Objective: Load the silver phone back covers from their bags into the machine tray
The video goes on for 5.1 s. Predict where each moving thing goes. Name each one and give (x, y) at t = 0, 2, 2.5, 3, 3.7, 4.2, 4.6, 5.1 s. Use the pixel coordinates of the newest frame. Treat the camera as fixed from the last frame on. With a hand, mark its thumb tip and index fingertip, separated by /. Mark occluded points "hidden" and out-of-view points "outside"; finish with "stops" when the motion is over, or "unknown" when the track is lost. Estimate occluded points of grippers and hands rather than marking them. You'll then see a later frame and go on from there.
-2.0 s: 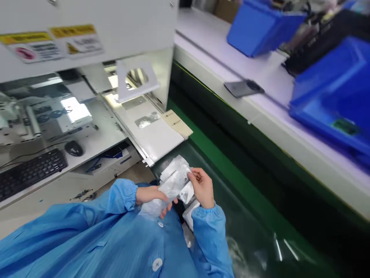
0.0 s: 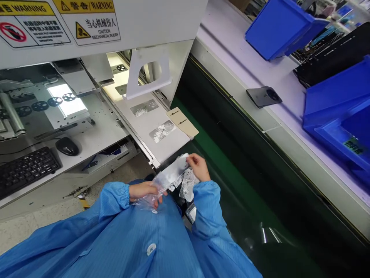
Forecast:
clear plastic bag: (149, 198) (194, 250) hidden hidden hidden hidden hidden hidden
clear plastic bag: hidden (204, 210) (206, 210) (208, 212) (201, 221) (184, 201) (126, 182) (128, 177)
silver phone back cover: hidden hidden hidden hidden (239, 237) (204, 204) (169, 142) (157, 135)
left hand: (160, 194)/(166, 194) (207, 209)/(204, 195) (210, 208)/(208, 203) (218, 215)/(214, 206) (214, 224)/(214, 225) (190, 207)/(197, 206) (132, 178)/(140, 171) (134, 175)/(140, 169)
right hand: (186, 159)/(185, 162) (204, 255)/(200, 257) (226, 242)/(228, 240) (217, 220)/(214, 216) (211, 231)/(205, 225) (207, 183)/(204, 182) (183, 134)/(183, 134) (152, 143)/(156, 136)

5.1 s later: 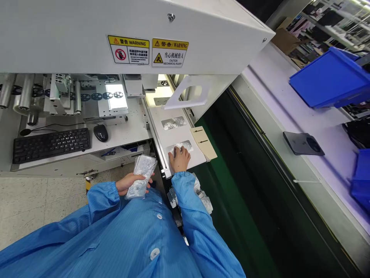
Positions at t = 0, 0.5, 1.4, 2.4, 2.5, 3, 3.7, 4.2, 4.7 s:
clear plastic bag: (141, 178) (145, 178) (166, 193) (162, 194) (164, 193) (165, 190) (171, 203) (160, 192) (160, 189)
silver phone back cover: (179, 148) (183, 146) (190, 144) stops
silver phone back cover: (142, 175) (146, 175) (171, 189) (198, 182) (190, 188) (191, 186) hidden hidden hidden
silver phone back cover: hidden hidden hidden (165, 189) (163, 188) (168, 186) (204, 196) (191, 163) (187, 155)
left hand: (148, 178)/(153, 174) (152, 177)/(157, 174) (171, 203)/(177, 201) (165, 193)/(167, 198) (163, 192)/(166, 195) (169, 197)/(173, 196) (171, 206)/(173, 208) (165, 195)/(165, 194) (162, 189)/(163, 190)
right hand: (171, 153)/(175, 148) (176, 153)/(181, 147) (183, 177)/(182, 177) (211, 173)/(211, 174) (205, 177)/(204, 178) (169, 197)/(181, 184) (223, 201)/(218, 200) (205, 161)/(207, 161) (183, 162)/(188, 156)

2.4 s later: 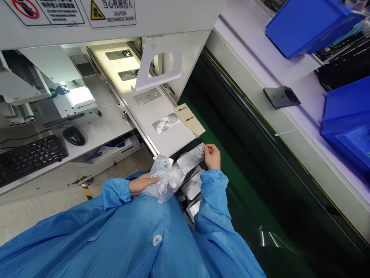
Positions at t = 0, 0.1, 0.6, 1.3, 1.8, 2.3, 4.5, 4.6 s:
clear plastic bag: (158, 180) (160, 178) (161, 175) (169, 185) (156, 179) (155, 176) hidden (195, 245)
silver phone back cover: (191, 158) (186, 166) (185, 164) hidden hidden hidden hidden hidden
silver phone back cover: (159, 175) (157, 174) (161, 172) (197, 170) (180, 142) (175, 137) (160, 115) (160, 115)
left hand: (161, 178)/(164, 181) (159, 178)/(162, 180) (165, 180)/(169, 178) (169, 187)/(172, 188) (161, 180)/(162, 179) (157, 175)/(159, 175) (217, 218)/(217, 220) (212, 219)/(212, 221)
right hand: (202, 147)/(202, 148) (197, 152)/(197, 153) (166, 181)/(175, 165) (217, 169)/(212, 170) (194, 138)/(196, 137) (173, 144)/(177, 137) unknown

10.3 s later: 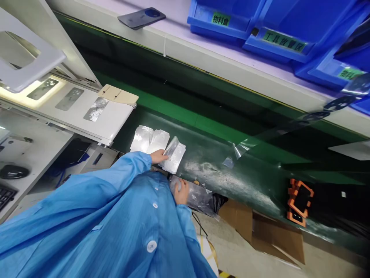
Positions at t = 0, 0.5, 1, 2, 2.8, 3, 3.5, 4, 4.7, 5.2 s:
clear plastic bag: (171, 149) (138, 153) (135, 153) (129, 147) (60, 159) (64, 151) (61, 147) (57, 143) (64, 142) (78, 141)
silver phone back cover: (171, 148) (138, 151) (135, 152) (130, 144) (60, 150) (68, 133) (105, 112) (104, 109) (98, 107) (98, 107)
silver phone back cover: hidden hidden hidden hidden hidden hidden (64, 142) (60, 137) (69, 133) (136, 134)
left hand: (168, 158)/(169, 159) (140, 163)/(146, 151) (138, 147)/(146, 148) (135, 136)/(145, 138) (61, 156)/(79, 158) (62, 149)/(81, 153) (63, 141)/(78, 146) (59, 138)/(75, 142) (68, 137)/(83, 142) (84, 138)/(92, 144)

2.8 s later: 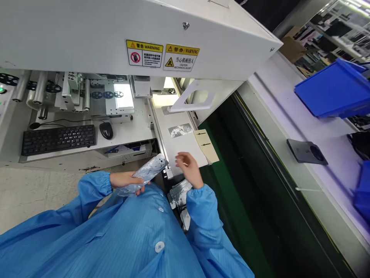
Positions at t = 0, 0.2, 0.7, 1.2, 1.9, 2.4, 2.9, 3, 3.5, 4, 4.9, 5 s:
clear plastic bag: (142, 177) (149, 172) (148, 164) (151, 161) (156, 168) (161, 172) (180, 254) (180, 266) outside hidden hidden hidden
silver phone back cover: (149, 171) (164, 162) (190, 156) (190, 152) stops
silver phone back cover: hidden hidden (153, 161) (156, 158) (165, 165) (189, 189) hidden hidden hidden hidden hidden hidden
clear plastic bag: hidden hidden hidden hidden hidden hidden hidden hidden (202, 247) (202, 248) (200, 214) (203, 216)
silver phone back cover: hidden hidden hidden hidden hidden hidden hidden hidden hidden hidden (211, 259) (215, 244)
left hand: (147, 181)/(150, 184) (152, 177)/(153, 181) (155, 165)/(155, 169) (157, 162)/(157, 167) (164, 171)/(163, 176) (168, 177)/(164, 180) (181, 247)/(181, 243) (184, 257)/(184, 250) (207, 254)/(206, 244) (208, 249)/(205, 240) (212, 216)/(213, 215) (217, 219)/(215, 218)
right hand: (179, 158)/(180, 155) (180, 153)/(180, 153) (185, 155)/(191, 151) (182, 156)/(185, 151) (181, 158)/(178, 157) (203, 186)/(201, 185) (188, 253)/(181, 251) (188, 270)/(179, 267) outside (202, 252)/(203, 255) (216, 264)/(215, 266) (217, 250)/(216, 249)

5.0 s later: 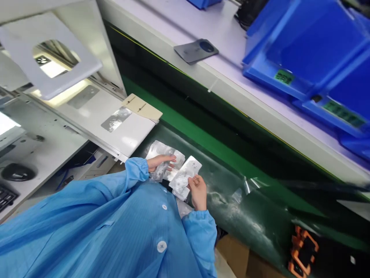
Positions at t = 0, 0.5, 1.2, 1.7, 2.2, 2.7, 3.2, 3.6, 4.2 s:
clear plastic bag: (162, 165) (139, 175) (62, 165) (74, 159) (86, 165) (102, 169) (161, 204) (190, 222) (191, 219)
silver phone back cover: (186, 175) (147, 165) (125, 124) (126, 125) (121, 123) stops
silver phone back cover: hidden hidden (77, 162) (90, 157) (109, 158) (148, 155) hidden hidden hidden
bagged silver phone covers: hidden hidden hidden hidden hidden hidden (184, 181) (184, 181) (177, 173)
left hand: (173, 159)/(175, 159) (149, 163)/(155, 164) (70, 157)/(85, 155) (82, 152)/(96, 151) (100, 161)/(108, 162) (112, 168)/(113, 170) (178, 190)/(175, 182) (197, 181)/(192, 177) (186, 174)/(186, 169)
right hand: (187, 177)/(189, 176) (152, 154)/(155, 152) (119, 130)/(124, 123) (121, 137)/(125, 130) (103, 136)/(109, 138) (156, 142)/(159, 139) unknown

